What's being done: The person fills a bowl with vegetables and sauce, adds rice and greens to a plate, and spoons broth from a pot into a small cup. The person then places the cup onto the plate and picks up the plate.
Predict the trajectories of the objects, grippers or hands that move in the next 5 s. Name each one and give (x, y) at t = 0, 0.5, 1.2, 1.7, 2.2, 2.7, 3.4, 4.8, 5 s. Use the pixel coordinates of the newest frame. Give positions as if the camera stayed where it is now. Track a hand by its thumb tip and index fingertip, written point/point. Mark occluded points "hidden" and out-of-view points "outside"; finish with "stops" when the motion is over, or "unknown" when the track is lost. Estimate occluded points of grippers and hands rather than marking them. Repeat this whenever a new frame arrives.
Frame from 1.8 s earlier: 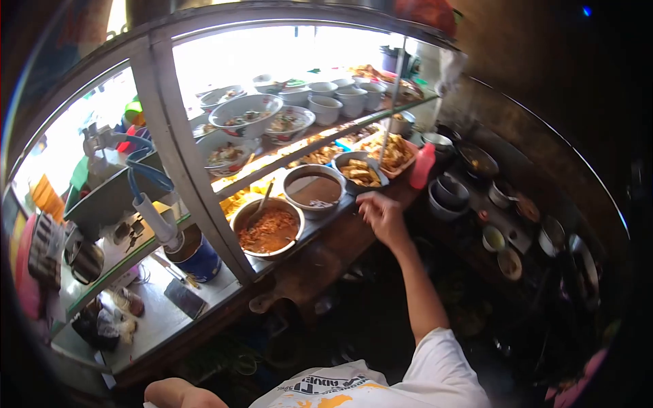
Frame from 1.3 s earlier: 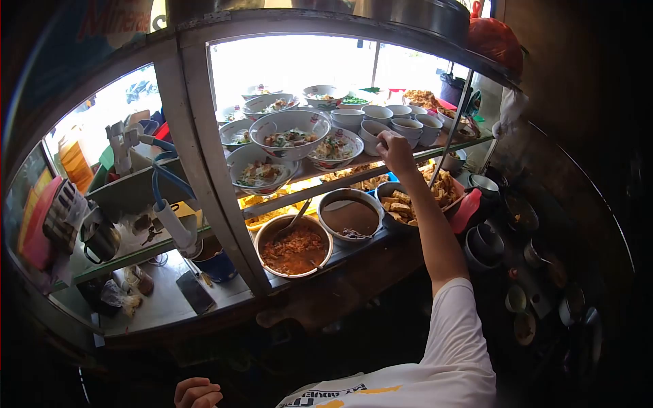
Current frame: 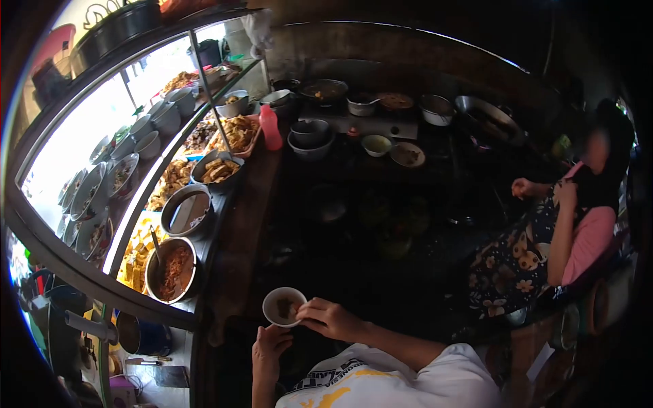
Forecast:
small white cup: (285, 307) (302, 347) (323, 352) (374, 324) (319, 266) (275, 187) (260, 162) (299, 92) (298, 90)
metal ladle with yellow handle: (319, 94) (319, 94) (319, 94) (319, 94) (319, 94) (319, 94) hidden (325, 71) (322, 65)
left hand: (261, 328)/(280, 327) (285, 359)/(294, 355) (309, 365)/(312, 355) (357, 337)/(358, 331) (308, 279)/(312, 277) (264, 196)/(270, 197) (252, 168)/(255, 170) (292, 95)/(296, 99) (293, 93)/(296, 97)
right hand: (303, 323)/(299, 317) (323, 366)/(317, 360) (341, 345)/(335, 332) (389, 317)/(382, 305) (365, 266)/(359, 262) (306, 166)/(305, 163) (306, 84)/(308, 82) (329, 72)/(325, 68) (328, 70)/(325, 65)

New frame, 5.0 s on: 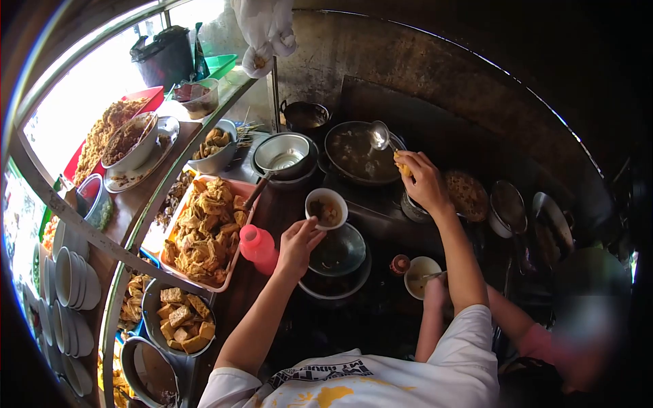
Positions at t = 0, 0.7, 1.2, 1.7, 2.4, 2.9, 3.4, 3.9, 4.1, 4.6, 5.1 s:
small white cup: (325, 209) (323, 178) (323, 172) (325, 167) (327, 173) (327, 172) (331, 171) stops
metal ladle with yellow handle: (393, 149) (375, 160) (383, 158) (369, 170) (386, 171) (394, 164) (383, 172) (386, 165) (385, 172) (395, 167) (388, 167)
left hand: (312, 217)/(317, 220) (317, 180)/(319, 191) (319, 173)/(318, 183) (320, 171)/(319, 178) (322, 175)/(322, 185) (322, 176)/(321, 184) (326, 176)/(325, 183) stops
right hand: (404, 171)/(400, 160) (391, 168)/(396, 160) (413, 165)/(418, 156) (396, 197)/(399, 185) (405, 178)/(410, 171) (424, 169)/(428, 161) (409, 194)/(414, 182) (401, 193)/(402, 184) (398, 191)/(400, 182) (426, 176)/(431, 167) (418, 191)/(424, 179)

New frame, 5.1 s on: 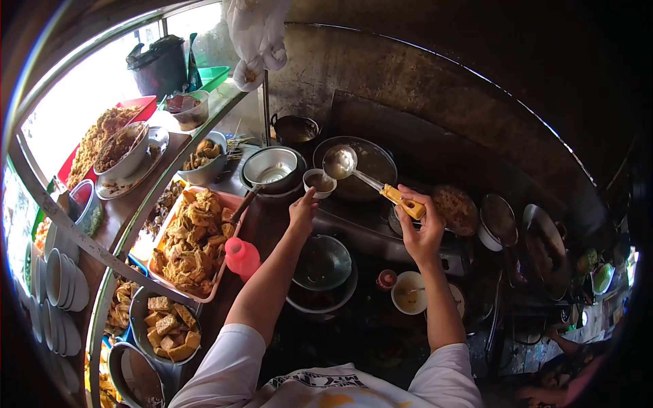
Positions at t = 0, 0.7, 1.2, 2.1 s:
small white cup: (319, 184) (321, 189) (314, 252) outside
metal ladle with yellow handle: (372, 183) (376, 187) (370, 205) (370, 205)
left hand: (313, 188)/(314, 195) (311, 196)/(314, 201) (296, 265)/(305, 266) outside
right hand: (401, 206)/(407, 195) (385, 204)/(389, 195) (372, 223)/(387, 209) outside

